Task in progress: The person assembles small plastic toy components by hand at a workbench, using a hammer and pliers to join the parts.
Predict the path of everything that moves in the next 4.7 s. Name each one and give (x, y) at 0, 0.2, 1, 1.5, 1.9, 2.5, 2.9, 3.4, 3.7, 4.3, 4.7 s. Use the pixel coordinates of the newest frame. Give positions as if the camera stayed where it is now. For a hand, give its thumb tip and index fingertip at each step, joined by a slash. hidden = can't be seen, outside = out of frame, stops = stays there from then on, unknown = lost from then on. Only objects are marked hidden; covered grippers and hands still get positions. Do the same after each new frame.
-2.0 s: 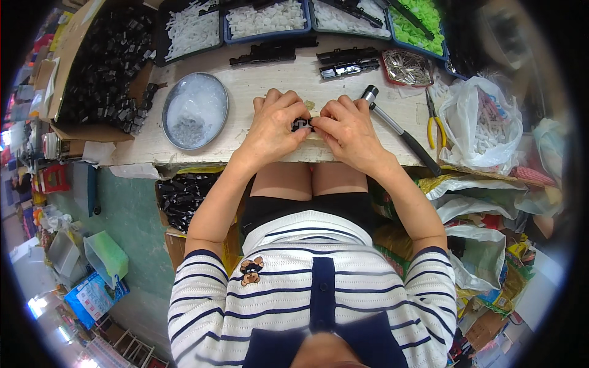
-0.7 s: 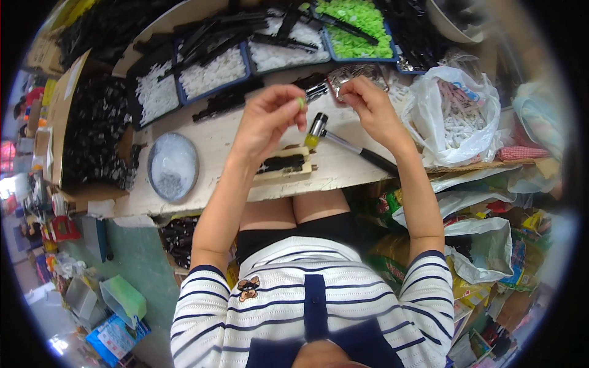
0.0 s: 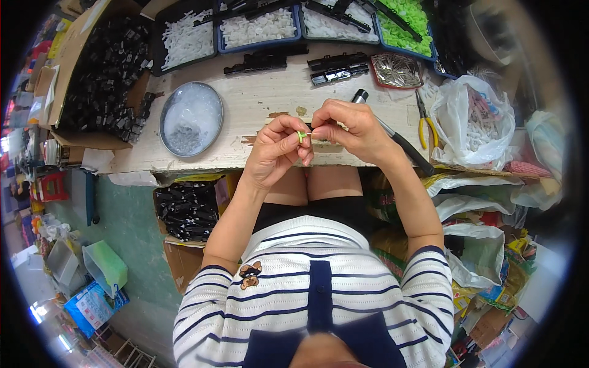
left hand: (292, 136)/(300, 128) (292, 137)/(299, 130) (295, 145)/(300, 138) (304, 142)/(302, 130) (303, 138)/(301, 124) (300, 137)/(298, 131) (299, 137)/(298, 133) (304, 135)/(304, 122) (308, 135)/(308, 129) (193, 59)/(192, 48) (183, 43)/(182, 35)
right hand: (316, 135)/(318, 126) (314, 139)/(316, 129) (314, 147)/(318, 137) (309, 126)/(307, 121) (316, 139)/(317, 132) (316, 133)/(316, 130) (314, 132)/(313, 129) (428, 100)/(428, 95) (472, 128)/(473, 122) (464, 123)/(463, 117) (459, 116)/(459, 106)

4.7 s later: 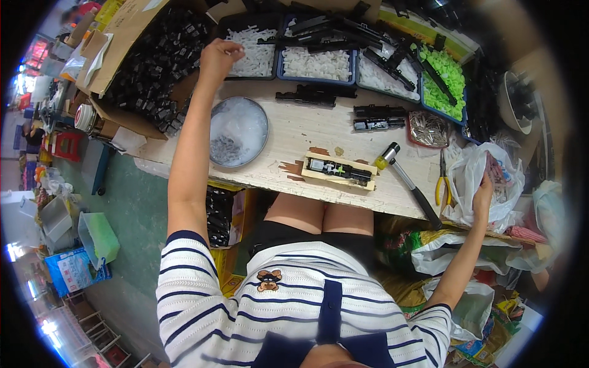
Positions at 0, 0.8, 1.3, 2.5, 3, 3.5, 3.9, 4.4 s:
thin white plastic rod: (241, 50) (237, 31) (239, 23) (209, 140) (212, 138) (252, 144) (307, 157) (319, 163)
white plastic tube: hidden hidden hidden (469, 167) (424, 165) (355, 167) (327, 165) (328, 167)
left hand: (241, 54)/(241, 47) (235, 36)/(231, 35) (237, 27)/(234, 27) (206, 143)/(204, 135) (207, 142)/(206, 136) (245, 144)/(245, 138) (298, 152)/(301, 146) (316, 154)/(319, 153)
right hand: (475, 177)/(476, 168) (491, 181)/(493, 180) (491, 177)/(493, 176) (465, 170)/(468, 163) (422, 168)/(425, 161) (359, 176)/(360, 165) (340, 173)/(335, 164) (344, 178)/(337, 169)

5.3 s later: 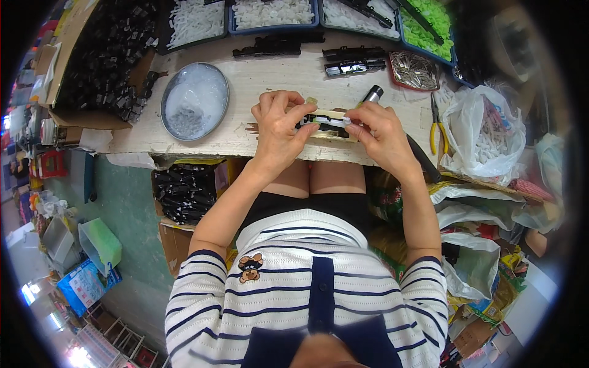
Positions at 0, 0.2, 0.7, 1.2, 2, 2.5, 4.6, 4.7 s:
left hand: (314, 128)/(314, 109) (314, 128)/(314, 109) (315, 129)/(314, 112) (313, 129)/(314, 125) (311, 129)/(312, 127) (311, 130)/(313, 128) (279, 125)/(282, 103) (283, 130)/(284, 105)
right hand: (350, 129)/(351, 118) (347, 127)/(348, 117) (346, 127)/(345, 116) (356, 136)/(346, 124) (355, 111)/(346, 107) (360, 55)/(352, 47) (311, 130)/(307, 111) (310, 128)/(305, 110)

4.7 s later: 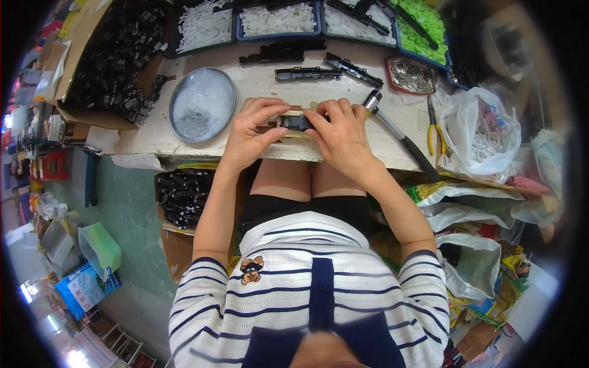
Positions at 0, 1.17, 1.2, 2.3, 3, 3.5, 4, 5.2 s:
hammer with yellow tip and black grip: (401, 136) (394, 151) (393, 153) (345, 128) (403, 154) (359, 147) (347, 149) (396, 139)
black plastic casing half: (296, 126) (296, 126) (296, 126) (296, 126) (296, 126) hidden hidden (316, 107)
black plastic casing cover: (299, 121) (312, 122) (312, 122) (312, 122) (312, 122) (312, 122) (312, 122) (325, 103)
left hand: (287, 132)/(289, 109) (283, 132)/(320, 126) (283, 131)/(320, 126) (289, 132)/(276, 88) (279, 138)/(282, 89) (257, 142)/(268, 94) (248, 130)/(260, 86) (320, 121)/(330, 101)
right hand: (312, 131)/(308, 113) (368, 139)/(369, 125) (370, 137)/(372, 123) (312, 118)/(316, 113) (380, 130)/(382, 115) (321, 135)/(321, 121) (306, 143)/(301, 122) (425, 133)/(433, 127)

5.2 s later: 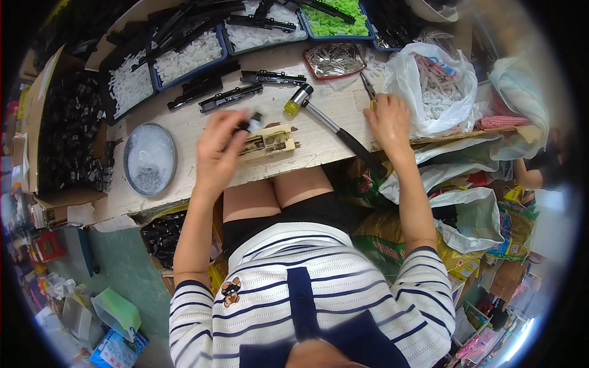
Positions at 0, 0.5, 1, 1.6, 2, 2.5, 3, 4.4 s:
yellow-handled pliers: (373, 101) (373, 108) (282, 167) (277, 183) (281, 164) (370, 98) (374, 81) (364, 82)
black plastic casing half: (245, 128) (238, 172) (228, 169) (225, 216) (217, 194) hidden hidden hidden
black plastic casing cover: (243, 126) (236, 171) (228, 166) (225, 213) (219, 191) hidden hidden hidden
glossy black casing half: (231, 98) (231, 98) (231, 98) (231, 98) (231, 98) (231, 98) (231, 98) (255, 141)
left hand: (252, 140)/(254, 119) (231, 142)/(237, 127) (245, 162)/(245, 146) (231, 187)/(246, 181) (243, 189)/(239, 175) (194, 239)/(191, 234) (196, 252)/(194, 248) (121, 159)/(114, 156)
right hand: (371, 110)/(378, 101) (369, 110)/(375, 108) (285, 175)/(294, 167) (289, 186)/(292, 176) (291, 177)/(296, 166) (369, 101)/(376, 94) (371, 86)/(382, 83) (270, 153)/(247, 143)

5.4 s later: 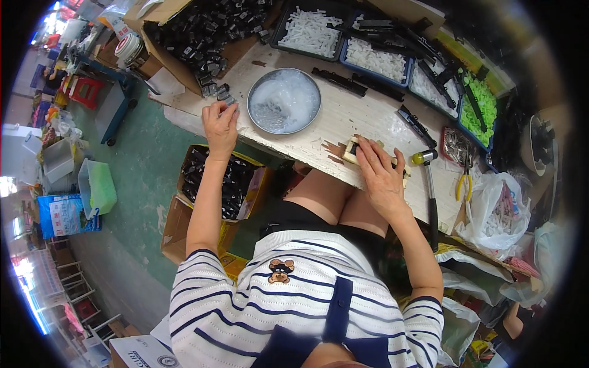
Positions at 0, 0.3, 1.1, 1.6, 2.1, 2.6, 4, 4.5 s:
small black and silver block: (229, 101) (232, 109) (355, 150) (353, 151) (349, 152) (349, 152) hidden hidden
small white plastic piece: hidden hidden hidden hidden hidden (387, 53) (377, 153) (371, 149)
left hand: (238, 114)/(236, 105) (238, 116)/(235, 105) (360, 156)/(362, 147) (354, 141)/(357, 135) (384, 60)/(378, 53) (384, 54)/(384, 53) (372, 153)/(377, 143) (368, 156)/(374, 143)
right hand: (372, 175)/(361, 151) (372, 176)/(363, 152) (379, 165)/(378, 150) (405, 160)/(405, 150) (452, 153)/(454, 150) (456, 154)/(455, 148) (383, 153)/(386, 152) (380, 154)/(382, 149)

